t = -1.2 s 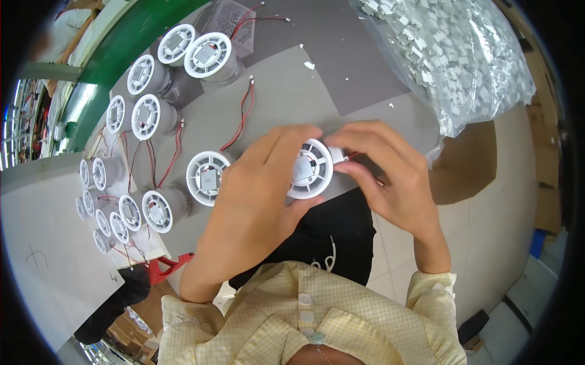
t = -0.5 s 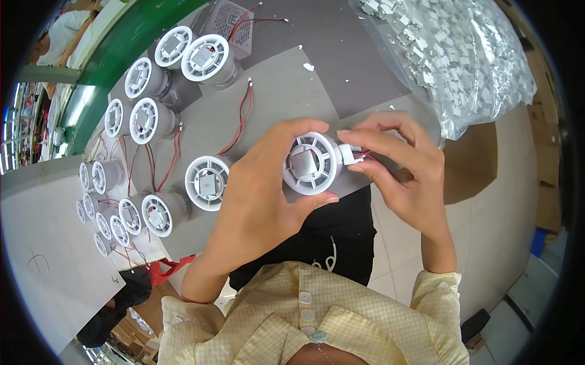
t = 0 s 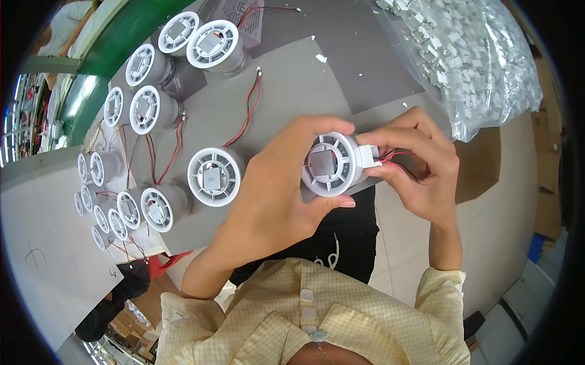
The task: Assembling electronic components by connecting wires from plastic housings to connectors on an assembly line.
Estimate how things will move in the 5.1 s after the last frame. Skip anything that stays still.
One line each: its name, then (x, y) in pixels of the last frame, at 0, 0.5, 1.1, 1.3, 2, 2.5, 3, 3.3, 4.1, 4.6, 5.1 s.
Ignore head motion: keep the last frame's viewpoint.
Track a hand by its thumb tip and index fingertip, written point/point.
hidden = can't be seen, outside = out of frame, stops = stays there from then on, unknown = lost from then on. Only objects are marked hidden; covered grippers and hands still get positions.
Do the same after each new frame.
white round housing with red wires: (330, 164) (333, 155) (69, 135) (76, 104) (69, 112) (69, 112) (69, 112) (69, 112) (69, 112) (69, 112) hidden
small white connector: (368, 156) (391, 132) (143, 41) (113, 37) (74, 98) (74, 98) (74, 98) (74, 98) (74, 98) (74, 98) hidden
white round housing with red wires: hidden hidden hidden hidden (48, 147) (48, 147) (48, 147) (55, 150) (34, 111) hidden (412, 255)
left hand: (349, 203)/(342, 129) (354, 184)/(351, 101) (172, 183)/(89, 49) (122, 135)/(84, 52) (70, 95)/(69, 103) (78, 126)/(77, 145) (73, 127)/(72, 137) (67, 123)/(60, 129) (42, 102)/(32, 118) unknown
right hand: (365, 170)/(365, 138) (404, 134)/(395, 88) (213, 47)/outside unknown

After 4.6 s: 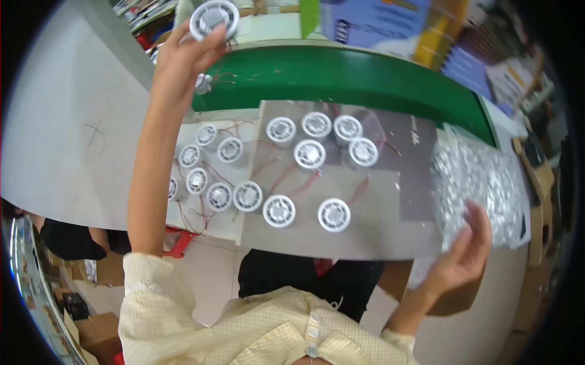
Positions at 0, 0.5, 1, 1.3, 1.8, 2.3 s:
white round housing with red wires: (214, 22) (426, 254) (404, 227) (382, 217) (360, 205) (354, 202)
small white connector: hidden hidden hidden hidden (444, 208) (443, 223)
left hand: (221, 28)/(212, 18) (415, 273)/(421, 219) (381, 235)/(396, 203) (380, 228)/(392, 209) (367, 227)/(383, 219) (402, 214)/(408, 200)
right hand: (467, 229)/(480, 209) (426, 249)/(433, 225) (394, 238)/(391, 220) (452, 211)/(458, 204) (448, 204)/(444, 198) (438, 225)/(448, 206)

